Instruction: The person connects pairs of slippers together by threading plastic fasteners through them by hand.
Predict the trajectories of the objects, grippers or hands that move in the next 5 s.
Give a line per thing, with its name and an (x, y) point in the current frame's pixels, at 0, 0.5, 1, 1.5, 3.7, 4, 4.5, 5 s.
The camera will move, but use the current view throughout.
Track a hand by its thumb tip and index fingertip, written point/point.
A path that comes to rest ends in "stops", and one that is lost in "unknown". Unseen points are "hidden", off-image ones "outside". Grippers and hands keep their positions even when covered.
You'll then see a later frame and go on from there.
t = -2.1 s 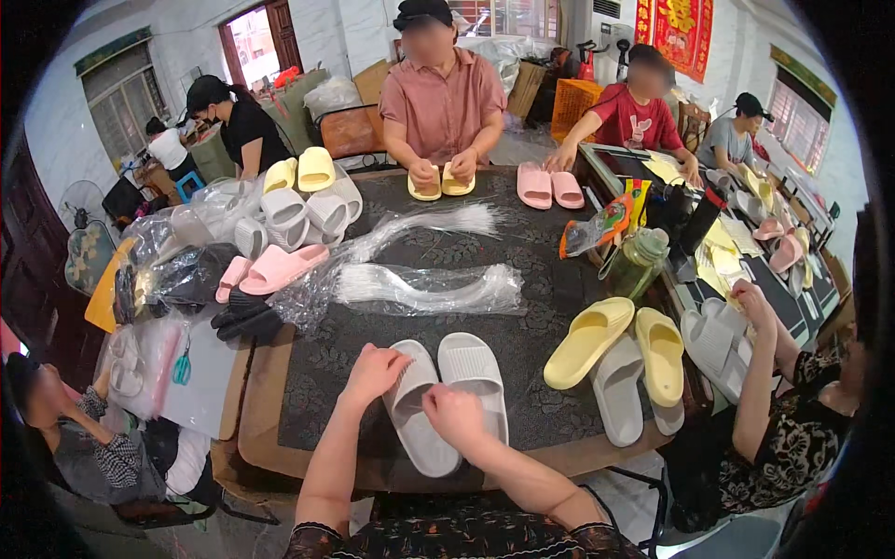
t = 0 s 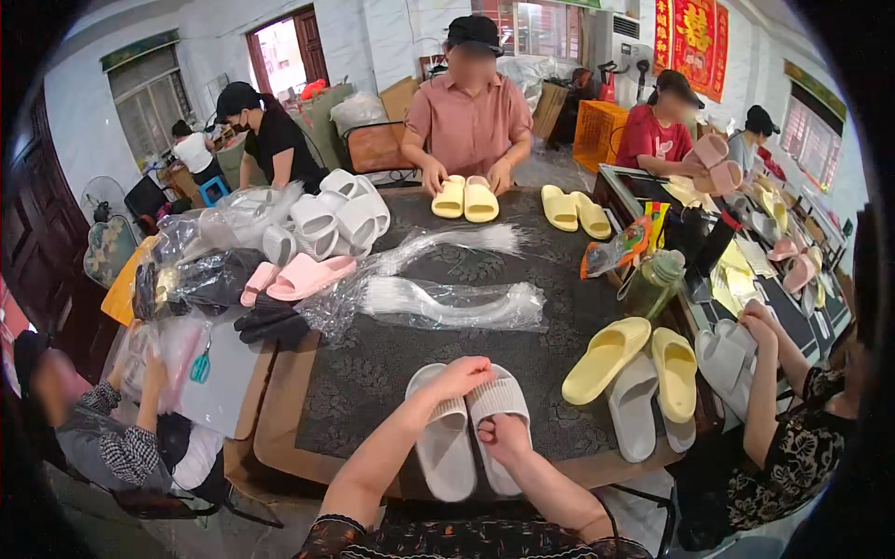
thin clear plastic fastener: (492, 395) (484, 372) (466, 356) stops
left hand: (493, 374)/(487, 375) (485, 363)/(483, 363) (465, 348)/(471, 349) (453, 349)/(465, 355) (458, 353)/(462, 352) (463, 355)/(467, 357) stops
right hand: (486, 416)/(489, 406) (487, 436)/(490, 435) (464, 365)/(464, 350) (470, 362)/(471, 362) stops

